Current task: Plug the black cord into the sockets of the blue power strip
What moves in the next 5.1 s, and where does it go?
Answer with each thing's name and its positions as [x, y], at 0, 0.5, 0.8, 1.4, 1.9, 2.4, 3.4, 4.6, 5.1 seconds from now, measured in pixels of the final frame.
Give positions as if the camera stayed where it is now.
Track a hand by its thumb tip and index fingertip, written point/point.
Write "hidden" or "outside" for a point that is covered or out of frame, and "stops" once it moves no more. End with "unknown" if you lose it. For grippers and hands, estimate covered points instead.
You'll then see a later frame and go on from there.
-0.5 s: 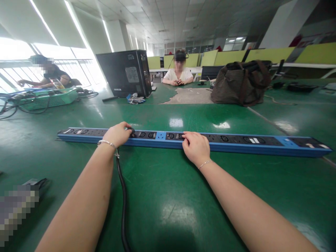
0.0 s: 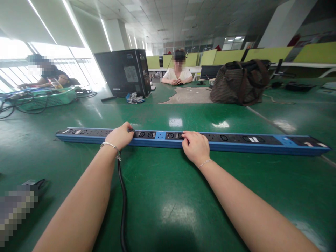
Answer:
black power cord with plug: [123, 188] [124, 189] [126, 192] [123, 189] [127, 191] [128, 191] [126, 189] [129, 191] [102, 177]
left hand: [132, 132]/[131, 130] [134, 132]/[131, 131] [135, 132]/[131, 131] [134, 131]/[131, 131] [134, 130]/[126, 131] [132, 130]/[126, 131] [134, 131]/[127, 136] [131, 128]/[127, 133] [98, 115]/[98, 124]

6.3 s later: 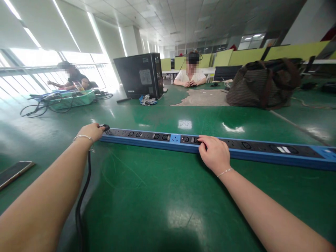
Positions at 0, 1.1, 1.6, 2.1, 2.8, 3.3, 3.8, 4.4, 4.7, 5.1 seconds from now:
black power cord with plug: [87, 182] hidden hidden [78, 192] [87, 186] [91, 185] [94, 183] [117, 189] [118, 190] [118, 199]

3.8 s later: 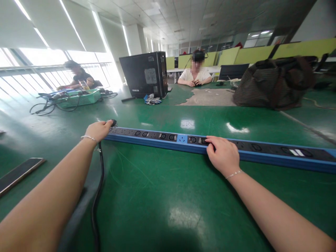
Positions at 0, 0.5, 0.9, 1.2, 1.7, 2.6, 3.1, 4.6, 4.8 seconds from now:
black power cord with plug: [101, 181] [124, 188] [125, 188] [126, 198] [123, 219] [128, 220] [130, 211] [131, 190] [131, 191]
left hand: [113, 121]/[109, 128] [152, 128]/[146, 136] [152, 133]/[149, 135] [157, 132]/[149, 137] [157, 133]/[151, 137] [155, 133]/[150, 129] [155, 132]/[151, 130] [155, 132]/[150, 134] [155, 131]/[150, 134]
right hand: [211, 145]/[205, 142] [210, 145]/[205, 142] [210, 145]/[204, 142] [210, 144]/[204, 142] [153, 152]/[153, 150] [152, 157]/[151, 160] [149, 160]/[145, 160] [198, 143]/[196, 136] [198, 143]/[196, 136]

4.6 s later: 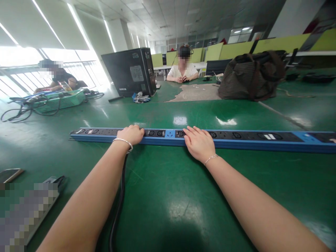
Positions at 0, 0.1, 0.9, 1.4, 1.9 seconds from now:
black power cord with plug: [123, 189] [123, 190] [131, 187] [137, 185] [147, 185]

